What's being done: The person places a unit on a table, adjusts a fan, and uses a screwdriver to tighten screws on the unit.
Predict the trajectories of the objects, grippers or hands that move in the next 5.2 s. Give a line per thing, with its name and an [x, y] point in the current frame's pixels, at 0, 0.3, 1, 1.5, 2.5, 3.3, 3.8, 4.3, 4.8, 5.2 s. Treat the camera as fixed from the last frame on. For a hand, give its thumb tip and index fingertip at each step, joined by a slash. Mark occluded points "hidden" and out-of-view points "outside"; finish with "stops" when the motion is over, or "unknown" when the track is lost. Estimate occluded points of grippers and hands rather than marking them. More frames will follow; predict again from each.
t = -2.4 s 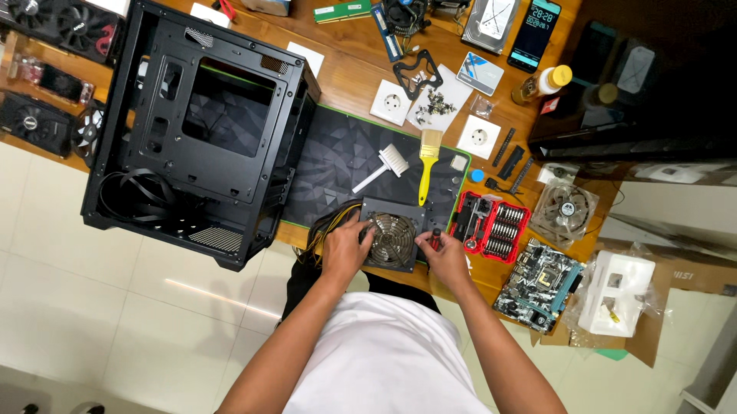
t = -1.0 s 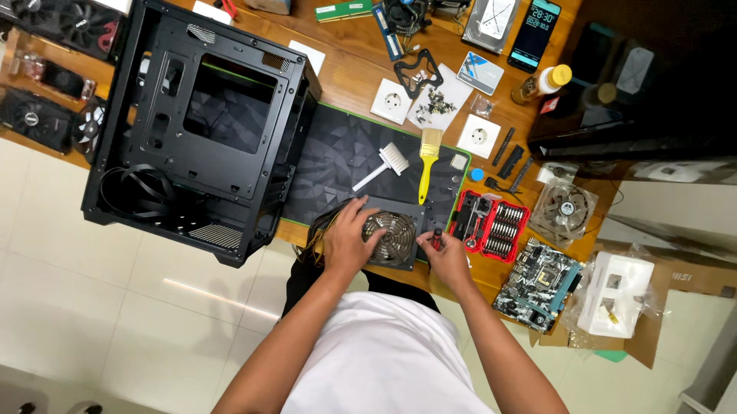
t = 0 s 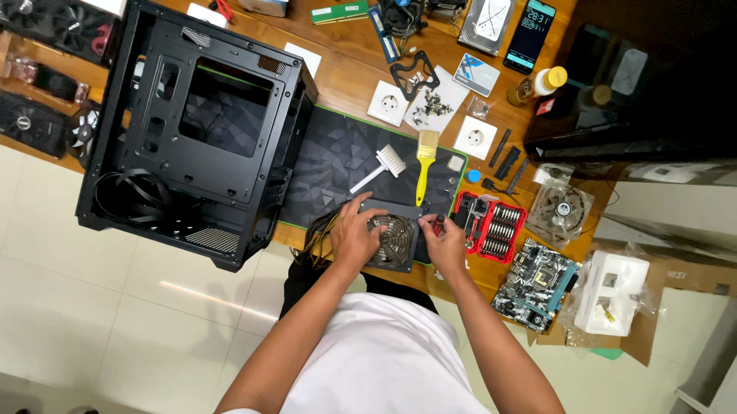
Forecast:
red and black screwdriver: [438, 225] [428, 227] [429, 224] [426, 226] [432, 228] [447, 231] [441, 236] [430, 231] [418, 222] [417, 218]
left hand: [385, 229]/[386, 214] [385, 227]/[375, 196] [385, 226]/[359, 187] [386, 227]/[364, 189] [390, 230]/[391, 206] [412, 224]/[410, 222] [412, 223]/[411, 221] [399, 231]/[398, 209] [363, 241]/[359, 213] [364, 242]/[362, 222]
right hand: [420, 224]/[422, 221] [413, 223]/[416, 221] [411, 225]/[416, 223] [412, 223]/[417, 224] [413, 228]/[424, 227] [439, 222]/[437, 220] [423, 226]/[425, 226] [426, 238]/[424, 229] [414, 227]/[430, 234] [420, 228]/[428, 230]

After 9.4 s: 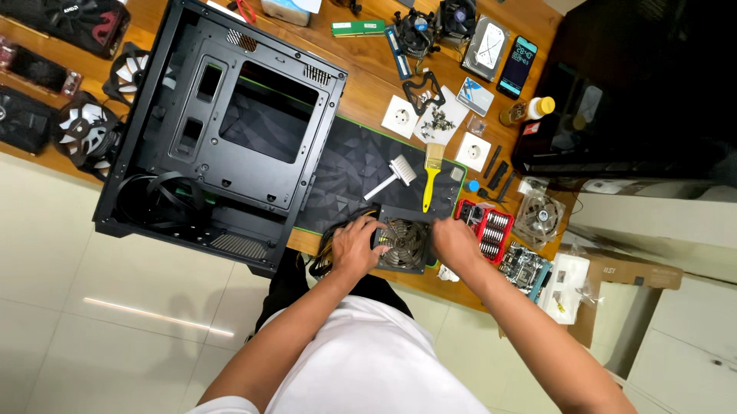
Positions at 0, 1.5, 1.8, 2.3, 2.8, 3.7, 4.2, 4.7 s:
red and black screwdriver: hidden [455, 248] [459, 216] [446, 199] [451, 208] [400, 219] [444, 227] [460, 210]
left hand: [387, 248]/[383, 228] [389, 250]/[383, 213] [390, 249]/[384, 212] [386, 247]/[374, 220] [390, 245]/[384, 222] [379, 232]/[381, 227] [379, 236]/[380, 221] [381, 235]/[382, 219]
right hand: [440, 238]/[441, 239] [440, 251]/[441, 251] [452, 219]/[453, 222] [451, 206]/[448, 208] [441, 214]/[442, 208] [394, 228]/[397, 224] [433, 227]/[434, 229] [452, 216]/[454, 215]

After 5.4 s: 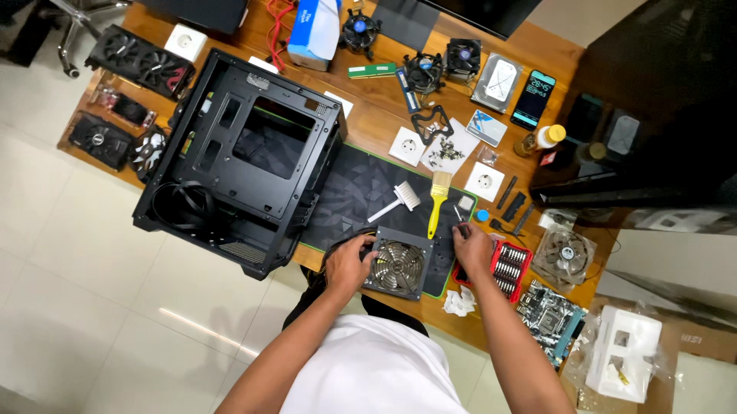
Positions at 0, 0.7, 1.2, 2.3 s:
red and black screwdriver: [463, 227] [389, 236] [387, 234] [392, 245]
right hand: [453, 231]/[456, 230] [385, 244]/[391, 244] [384, 245]/[389, 243] [394, 255]/[397, 250]

